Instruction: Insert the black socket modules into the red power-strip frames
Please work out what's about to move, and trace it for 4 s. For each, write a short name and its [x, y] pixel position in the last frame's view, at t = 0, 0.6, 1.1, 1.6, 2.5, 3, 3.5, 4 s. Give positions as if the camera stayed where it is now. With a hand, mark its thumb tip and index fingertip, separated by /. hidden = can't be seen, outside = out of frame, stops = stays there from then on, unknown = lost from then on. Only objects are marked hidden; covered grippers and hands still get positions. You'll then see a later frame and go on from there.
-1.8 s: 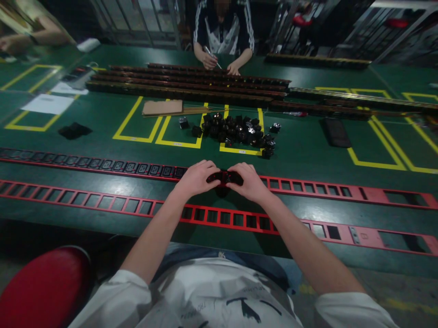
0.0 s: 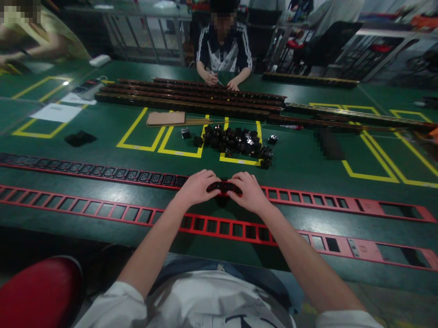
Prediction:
black socket module: [266, 163] [266, 163] [266, 163] [264, 164] [260, 165] [261, 167] [253, 171] [254, 170]
right hand: [229, 191]/[227, 183] [228, 191]/[227, 185] [230, 192]/[229, 185] [259, 170]/[261, 156] [261, 170]/[260, 158] [257, 169]/[259, 162] [248, 175]/[247, 167] [246, 177]/[249, 164]

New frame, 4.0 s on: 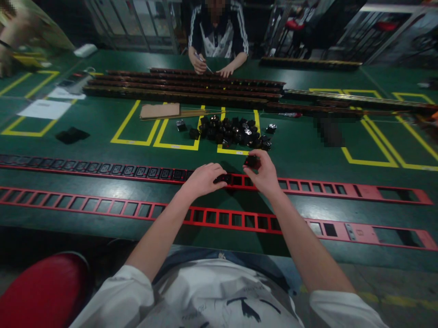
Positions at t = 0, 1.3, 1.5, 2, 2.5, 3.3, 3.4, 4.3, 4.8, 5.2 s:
black socket module: [252, 161] [241, 179] stops
black socket module: hidden hidden hidden hidden hidden hidden hidden [227, 146] [250, 157] [259, 165]
right hand: [245, 168]/[247, 155] [236, 185]/[235, 177] [238, 185]/[235, 178] [236, 185]/[233, 178] [235, 186]/[232, 177] [237, 184]/[236, 177] [236, 185]/[237, 178] [230, 153]/[223, 144] [247, 159]/[247, 155] [257, 166]/[255, 161]

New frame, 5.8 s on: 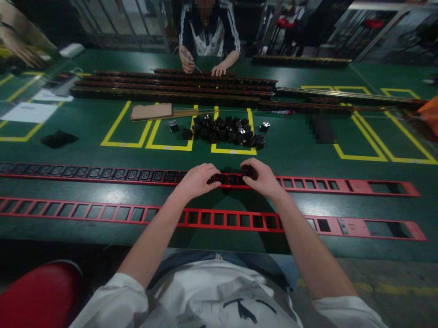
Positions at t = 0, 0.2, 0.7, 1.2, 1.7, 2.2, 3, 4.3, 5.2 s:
black socket module: [249, 171] [247, 175] [247, 178] [245, 180] [247, 179] [244, 181] stops
black socket module: [259, 144] [259, 144] [259, 144] [259, 144] [259, 144] [259, 144] [268, 162] [278, 171] [269, 178]
right hand: [245, 177]/[240, 168] [243, 180]/[238, 172] [242, 184]/[236, 175] [241, 186]/[236, 176] [242, 183]/[240, 178] [247, 170]/[246, 165] [264, 167]/[265, 161] [266, 172]/[268, 168] [258, 184]/[259, 173]

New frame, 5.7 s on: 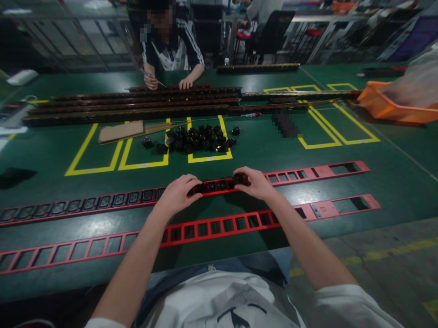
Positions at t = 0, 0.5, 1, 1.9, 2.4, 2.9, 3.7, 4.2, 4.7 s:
black socket module: [240, 179] [238, 181] [237, 182] [235, 183] stops
black socket module: hidden hidden hidden hidden hidden hidden [225, 157] [247, 161] [254, 160]
right hand: [235, 186]/[232, 174] [233, 188]/[229, 177] [233, 189]/[229, 178] [233, 189]/[229, 179] [233, 187]/[230, 181] [224, 163]/[220, 154] [224, 163]/[221, 153] [247, 166]/[241, 157] [251, 167]/[248, 157]

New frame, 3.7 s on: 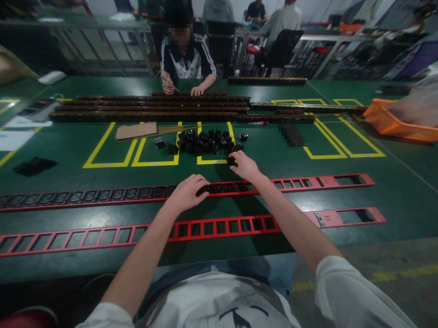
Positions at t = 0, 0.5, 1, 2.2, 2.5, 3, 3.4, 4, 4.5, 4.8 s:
long red power-strip frame: [205, 190] [205, 190] [205, 190] [205, 190] [205, 190] [205, 190] [205, 190] [204, 189] [203, 190] [189, 188]
black socket module: [208, 189] [208, 189] [208, 189] [208, 189] [208, 189] [208, 189] [208, 189] [207, 188] [206, 189] [193, 187]
black socket module: [219, 188] [219, 188] [219, 188] [219, 188] [219, 188] [219, 188] [219, 188] [218, 188] [217, 189] [204, 186]
black socket module: [230, 188] [230, 188] [230, 188] [230, 188] [230, 188] [230, 188] [230, 188] [229, 187] [228, 188] [215, 186]
black socket module: [241, 187] [241, 187] [241, 187] [241, 187] [241, 187] [241, 187] [241, 187] [240, 186] [239, 188] [226, 185]
black socket module: [232, 161] [254, 166] [261, 166] [254, 182] [254, 182] [253, 185] [252, 186] [249, 186] [249, 187] [237, 185]
left hand: [207, 192]/[210, 186] [207, 192]/[210, 186] [207, 192]/[210, 186] [207, 192]/[210, 186] [207, 192]/[210, 186] [207, 192]/[210, 186] [207, 192]/[209, 186] [170, 201]/[173, 184] [160, 201]/[158, 189] [146, 197]/[144, 186]
right hand: [231, 166]/[229, 157] [253, 171]/[248, 162] [257, 173]/[255, 163] [249, 188]/[245, 179] [248, 189]/[244, 180] [249, 190]/[244, 183] [248, 191]/[243, 183] [254, 195]/[250, 181] [254, 195]/[251, 183] [242, 192]/[241, 180]

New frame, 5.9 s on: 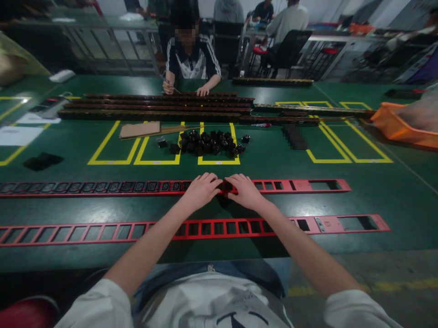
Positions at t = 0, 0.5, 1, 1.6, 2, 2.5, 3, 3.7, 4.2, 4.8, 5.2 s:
black socket module: hidden hidden [236, 163] [236, 161] [238, 161] [236, 162] [237, 162] [237, 164] [237, 164] [239, 163] [242, 173]
right hand: [227, 193]/[223, 181] [233, 162]/[231, 151] [234, 167]/[232, 160] [233, 164]/[229, 158] [232, 165]/[235, 160] [229, 169]/[232, 158] [229, 169]/[233, 161] [230, 169]/[231, 161] [228, 168]/[231, 163] [231, 161]/[238, 167] [237, 155]/[236, 173]

